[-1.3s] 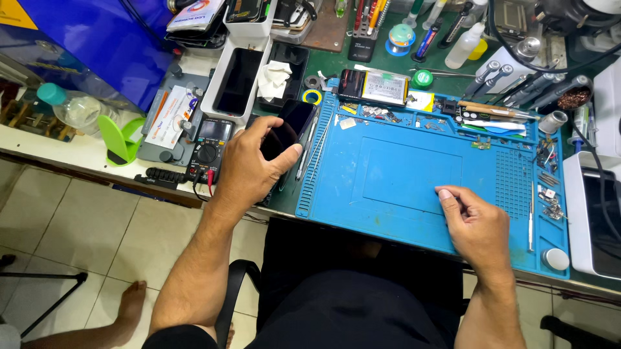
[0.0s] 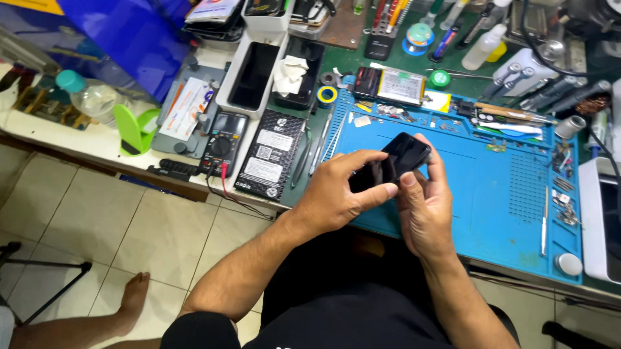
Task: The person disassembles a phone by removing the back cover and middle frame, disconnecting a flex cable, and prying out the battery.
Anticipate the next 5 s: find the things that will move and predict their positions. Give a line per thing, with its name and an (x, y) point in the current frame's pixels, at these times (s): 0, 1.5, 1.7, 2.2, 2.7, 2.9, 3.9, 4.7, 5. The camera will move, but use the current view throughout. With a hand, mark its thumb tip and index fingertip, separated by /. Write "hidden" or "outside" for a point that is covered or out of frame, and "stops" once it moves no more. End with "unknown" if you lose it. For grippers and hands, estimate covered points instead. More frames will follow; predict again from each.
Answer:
smartphone body with yellow-edged battery: (390, 164) (338, 140) (277, 119) (240, 125) (329, 151) (376, 167) (406, 193) stops
silver phone back cover: hidden (393, 185) (349, 174) (297, 157) (398, 166) (452, 158) stops
small metal motherboard cover plate: hidden (346, 104) (281, 79) (243, 86) (348, 118) (402, 149) (433, 181) (434, 186) (434, 187)
left hand: (397, 191)/(389, 154) (320, 123)/(347, 130) (270, 110)/(289, 109) (231, 118)/(252, 115) (325, 140)/(329, 137) (373, 157)/(378, 144) (410, 183)/(418, 172) (404, 185)/(407, 169) (407, 185)/(410, 168)
right hand: (410, 175)/(422, 142) (416, 167)/(403, 161) (371, 159)/(363, 157) (315, 147)/(316, 132) (419, 172)/(440, 147) (468, 174)/(510, 157) (426, 202)/(440, 188) (433, 198)/(447, 198) (436, 199)/(447, 197)

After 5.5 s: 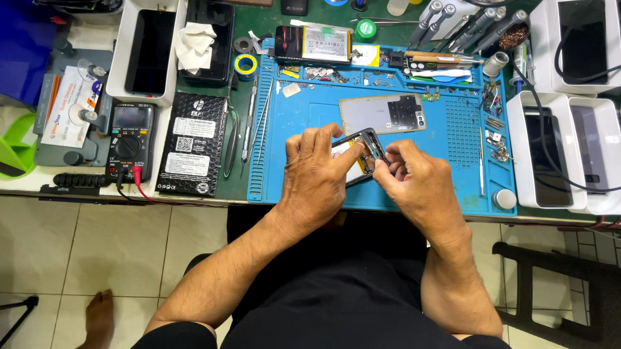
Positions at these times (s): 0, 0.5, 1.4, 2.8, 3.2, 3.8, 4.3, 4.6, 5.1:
black phone middle frame: (347, 160) (351, 159) (360, 162) (367, 132) (338, 115) (354, 124) (357, 137) stops
small metal motherboard cover plate: (373, 150) (372, 149) (375, 149) (385, 121) (349, 105) (367, 113) (364, 124) stops
left hand: (339, 155)/(359, 149) (347, 166)/(352, 137) (357, 192)/(343, 134) (359, 159)/(349, 101) (340, 141)/(312, 93) (351, 150)/(329, 96) (336, 101)/(358, 53) (233, 97)/(192, 36) (317, 179)/(300, 155)
right hand: (378, 160)/(389, 154) (375, 162)/(387, 151) (371, 169)/(381, 143) (384, 136)/(404, 102) (414, 157)/(391, 148) (392, 141)/(395, 113) (430, 111)/(395, 72) (553, 134)/(552, 82) (410, 215)/(392, 193)

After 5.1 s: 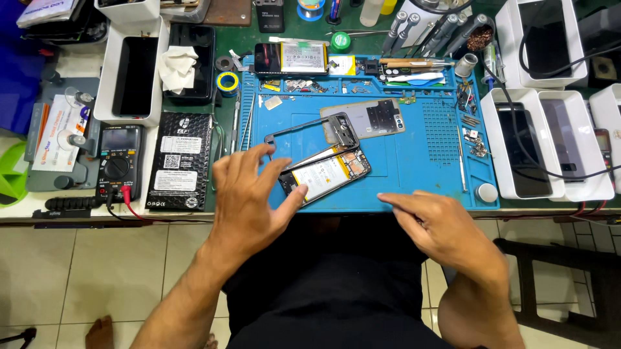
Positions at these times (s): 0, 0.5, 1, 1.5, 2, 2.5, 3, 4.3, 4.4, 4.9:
black phone middle frame: (311, 142) (326, 138) (342, 149) (346, 160) (335, 152) (300, 147) (290, 151) (324, 161) (327, 162) (330, 170)
small metal motherboard cover plate: (341, 131) (346, 132) (364, 143) (360, 153) (395, 120) (383, 115) stops
left hand: (301, 187)/(284, 165) (330, 164)/(316, 109) (346, 177)/(335, 116) (333, 143)/(336, 138) (309, 135)/(315, 130) (280, 137)/(283, 130) (271, 140)/(275, 130) (334, 185)/(329, 130) (334, 185)/(331, 130) (334, 195)/(342, 140)
right hand: (396, 216)/(378, 195) (378, 155)/(372, 143) (368, 154)/(365, 147) (364, 159)/(369, 136) (402, 126)/(397, 119) (388, 127)/(398, 107) (370, 131)/(375, 113) (387, 131)/(392, 106) (384, 132)/(388, 108) (382, 129)/(383, 116)

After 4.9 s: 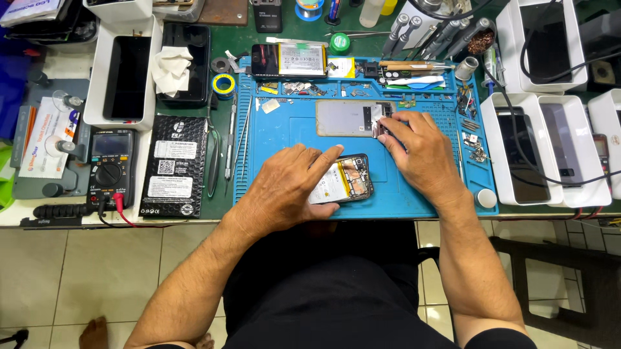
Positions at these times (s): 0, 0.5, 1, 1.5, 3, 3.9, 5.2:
black phone middle frame: (329, 179) (328, 180) (330, 145) (368, 119) (357, 120) stops
left hand: (332, 202)/(341, 147) (335, 203)/(336, 154) (338, 168)/(334, 116) (380, 139)/(374, 92) (321, 205)/(319, 164) (245, 148)/(233, 155) (221, 128)/(209, 135)
right hand: (381, 134)/(383, 120) (381, 132)/(383, 121) (400, 136)/(404, 121) (415, 157)/(420, 150) (439, 174)/(430, 163) (437, 185)/(426, 174) (429, 181)/(419, 173)

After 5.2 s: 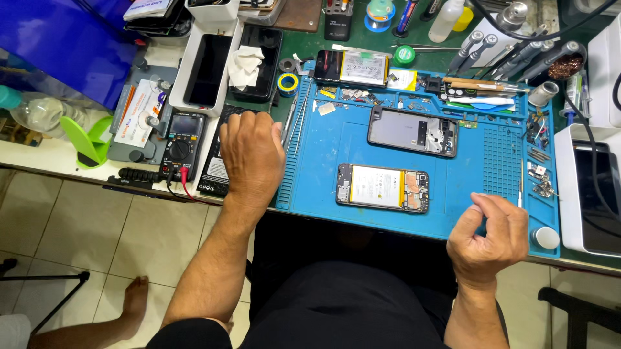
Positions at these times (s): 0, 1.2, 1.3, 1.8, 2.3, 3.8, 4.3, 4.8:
left hand: (281, 124)/(270, 128) (267, 149)/(258, 152) (268, 150)/(259, 155) (247, 159)/(245, 140) (218, 172)/(228, 143) (360, 186)/(336, 197) (381, 199)/(380, 160) (384, 204)/(384, 159)
right hand: (483, 206)/(472, 195) (483, 208)/(473, 197) (484, 208)/(472, 197) (483, 209)/(473, 196) (483, 208)/(472, 196) (482, 197)/(476, 187) (459, 178)/(469, 157) (464, 165)/(464, 158)

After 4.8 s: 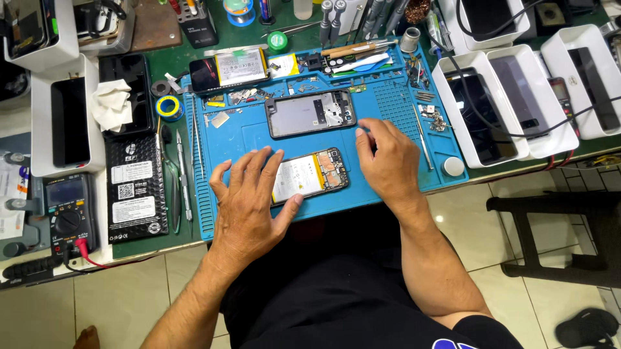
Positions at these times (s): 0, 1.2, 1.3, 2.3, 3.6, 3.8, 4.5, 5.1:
left hand: (300, 195)/(281, 153) (265, 142)/(270, 129) (265, 143)/(270, 130) (261, 140)/(265, 125) (285, 171)/(281, 158) (295, 178)/(286, 157) (301, 195)/(295, 154) (304, 195)/(300, 157)
right hand: (361, 130)/(360, 123) (357, 127)/(351, 112) (357, 127)/(351, 111) (357, 120)/(353, 106) (377, 126)/(370, 95) (378, 126)/(371, 96) (421, 149)/(425, 149) (421, 148)/(423, 158)

